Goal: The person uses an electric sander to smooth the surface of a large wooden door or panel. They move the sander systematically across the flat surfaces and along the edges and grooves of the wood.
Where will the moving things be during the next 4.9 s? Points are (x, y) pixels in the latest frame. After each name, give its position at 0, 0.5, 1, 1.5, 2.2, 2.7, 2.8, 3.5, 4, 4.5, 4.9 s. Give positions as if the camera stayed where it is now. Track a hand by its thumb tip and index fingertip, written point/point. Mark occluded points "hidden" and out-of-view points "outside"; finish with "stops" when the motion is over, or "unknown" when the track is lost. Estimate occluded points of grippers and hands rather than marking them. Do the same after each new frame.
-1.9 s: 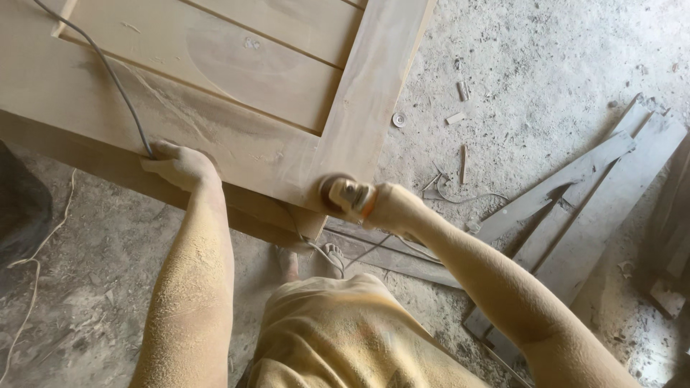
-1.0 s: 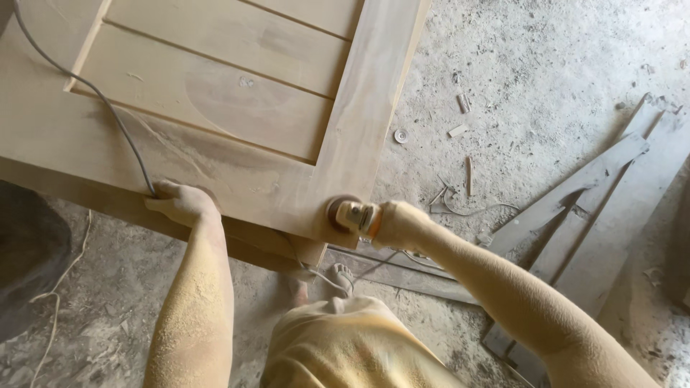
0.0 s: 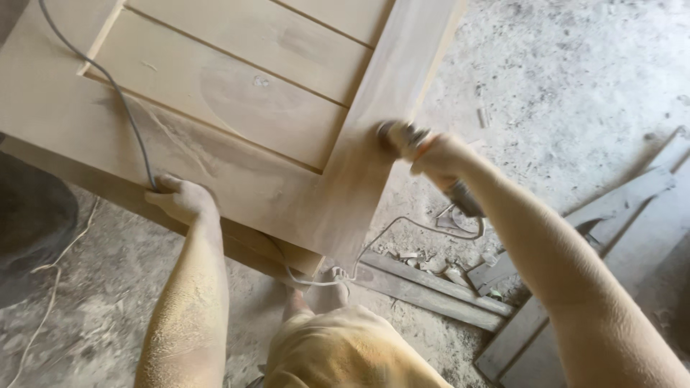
electric disc sander with orange body: (423, 149) (389, 218) (437, 94) (422, 119) (413, 163) (389, 231) (384, 246) (383, 229) (400, 154) (383, 143) (390, 132)
gray power cord: (125, 105) (125, 108) (118, 99) (119, 104) (121, 100) (127, 118) (126, 124) (127, 121) (124, 117) (120, 112) (123, 118)
right hand: (413, 172)/(420, 162) (396, 243)/(395, 230) (429, 114)/(437, 106) (417, 143)/(425, 130) (411, 190)/(411, 178) (393, 245)/(400, 236) (391, 251)/(399, 243) (390, 243)/(394, 238) (400, 179)/(402, 169) (382, 171)/(376, 158) (392, 161)/(387, 156)

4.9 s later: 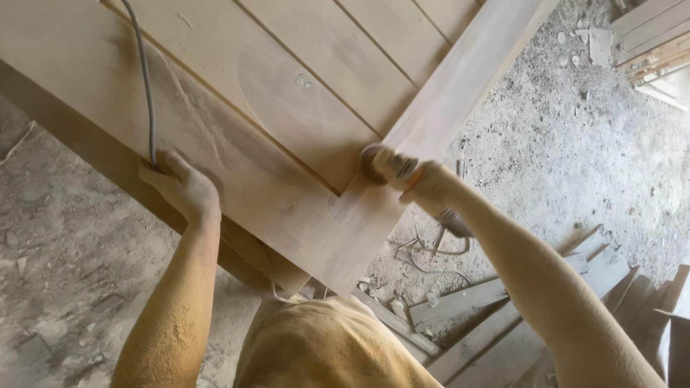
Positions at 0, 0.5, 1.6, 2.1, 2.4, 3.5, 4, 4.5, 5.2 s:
electric disc sander with orange body: (413, 179) (409, 184) (436, 172) (433, 173) (393, 221) (461, 135) (386, 225) (466, 110) (414, 213)
gray power cord: (146, 75) (147, 84) (146, 83) (141, 73) (143, 72) (162, 88) (161, 66) (187, 48) (168, 60)
right hand: (407, 207)/(403, 200) (397, 200)/(401, 191) (421, 190)/(424, 181) (417, 190)/(422, 182) (394, 238)/(393, 224) (445, 147)/(447, 137) (399, 240)/(398, 228) (454, 122)/(449, 113) (415, 240)/(413, 229)

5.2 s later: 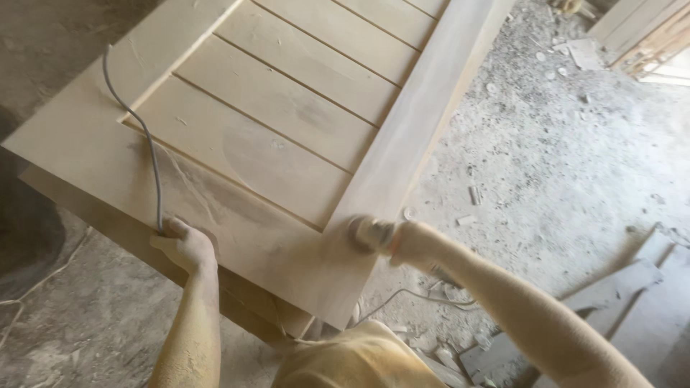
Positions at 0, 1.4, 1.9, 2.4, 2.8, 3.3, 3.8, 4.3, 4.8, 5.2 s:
electric disc sander with orange body: (392, 240) (362, 275) (443, 165) (406, 234) (299, 302) (212, 250) (256, 280) (94, 189) (197, 260) (275, 281)
gray power cord: (152, 151) (139, 161) (152, 150) (135, 161) (86, 166) outside (135, 343) (77, 267) (159, 357) (172, 369)
left hand: (169, 220)/(157, 228) (167, 228)/(158, 235) (166, 222)/(159, 231) (165, 227)/(160, 234) (93, 248)/(112, 252) outside outside outside (109, 284)/(169, 265) (205, 296)/(259, 279)
right hand: (398, 266)/(396, 255) (372, 297)/(372, 287) (432, 174)/(432, 168) (403, 257)/(399, 249) (283, 321)/(304, 310) (193, 305)/(222, 297) (230, 275)/(254, 282) (74, 199)/(102, 209) (198, 274)/(217, 278) (276, 275)/(291, 282)

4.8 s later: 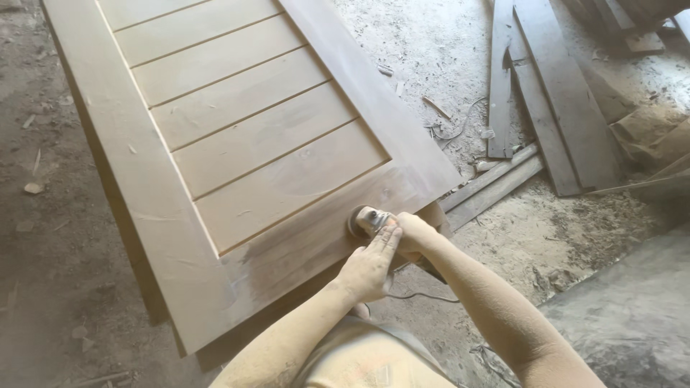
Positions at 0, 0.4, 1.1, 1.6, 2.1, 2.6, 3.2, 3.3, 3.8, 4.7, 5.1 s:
electric disc sander with orange body: (385, 226) (421, 190) (258, 260) (289, 239) (403, 183) (384, 188) (235, 255) (221, 267) (300, 225) (400, 176) (293, 226)
gray power cord: (423, 295) (428, 300) (326, 309) (368, 289) (425, 270) (429, 267) (319, 309) (314, 312) (371, 280) (432, 268) (383, 272)
left hand: (385, 271)/(394, 228) (421, 220)/(430, 181) (277, 304)/(255, 258) (295, 287)/(288, 239) (396, 216)/(405, 175) (376, 222)/(377, 182) (245, 302)/(221, 263) (236, 316)/(210, 276) (305, 283)/(293, 232) (390, 215)/(390, 170) (294, 279)/(275, 230)
right hand: (386, 240)/(391, 234) (407, 200)/(413, 197) (268, 268)/(280, 260) (296, 247)/(308, 245) (400, 198)/(403, 194) (391, 204)/(391, 195) (259, 262)/(264, 261) (245, 273)/(251, 272) (307, 238)/(317, 236) (400, 190)/(408, 185) (312, 235)/(318, 231)

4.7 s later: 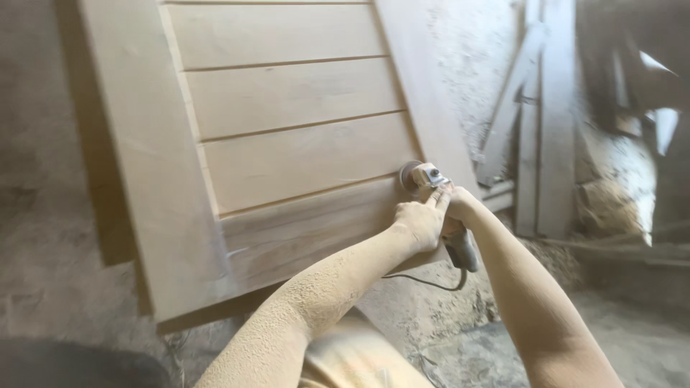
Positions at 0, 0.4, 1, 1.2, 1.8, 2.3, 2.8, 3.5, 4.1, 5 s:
electric disc sander with orange body: (439, 190) (322, 210) (271, 235) (337, 218) (456, 190) (345, 203) (227, 240) (437, 201) (417, 231) (314, 251)
gray power cord: (427, 283) (387, 282) (334, 305) (373, 296) (424, 287) (397, 282) (301, 305) (429, 283) (429, 308) (358, 304)
left hand: (430, 233)/(444, 186) (320, 275)/(313, 215) (272, 307)/(267, 243) (321, 283)/(334, 227) (439, 222)/(465, 184) (335, 262)/(342, 209) (237, 308)/(224, 248) (421, 238)/(447, 196) (399, 282)/(419, 232) (301, 316)/(313, 259)
right hand: (426, 200)/(432, 196) (330, 222)/(336, 218) (269, 252)/(288, 250) (332, 228)/(347, 231) (444, 194)/(446, 198) (342, 222)/(350, 214) (234, 262)/(253, 249) (424, 213)/(430, 209) (406, 240)/(411, 239) (307, 273)/(323, 267)

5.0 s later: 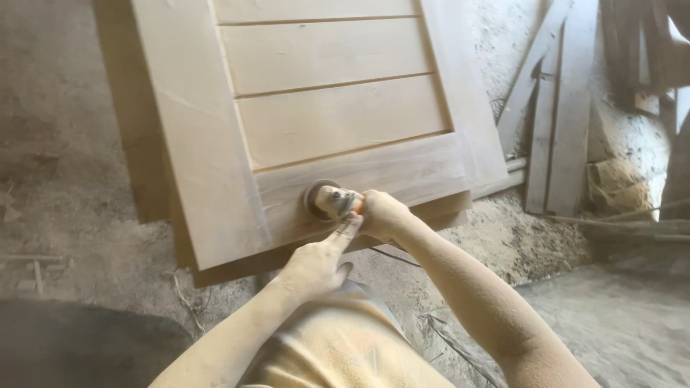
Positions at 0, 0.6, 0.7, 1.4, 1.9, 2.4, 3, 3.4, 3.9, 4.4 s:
electric disc sander with orange body: (354, 206) (491, 177) (494, 177) (287, 238) (398, 224) (494, 192) (405, 215) (282, 245) (390, 224) (483, 199)
gray power cord: (395, 257) (461, 262) (458, 262) (357, 283) (401, 293) (456, 275) (419, 283) (413, 286) (404, 290) (457, 271)
left hand: (345, 265)/(355, 212) (472, 209)/(501, 172) (474, 208)/(503, 170) (292, 302)/(288, 244) (370, 272)/(396, 227) (472, 220)/(506, 189) (386, 268)/(404, 220) (289, 314)/(284, 253) (366, 278)/(387, 229) (455, 230)/(489, 198)
right hand: (345, 228)/(359, 223) (479, 182)/(480, 186) (480, 181)/(480, 184) (288, 264)/(300, 247) (387, 235)/(394, 236) (484, 204)/(485, 208) (396, 235)/(401, 232) (285, 269)/(300, 256) (380, 238)/(389, 237) (472, 212)/(474, 214)

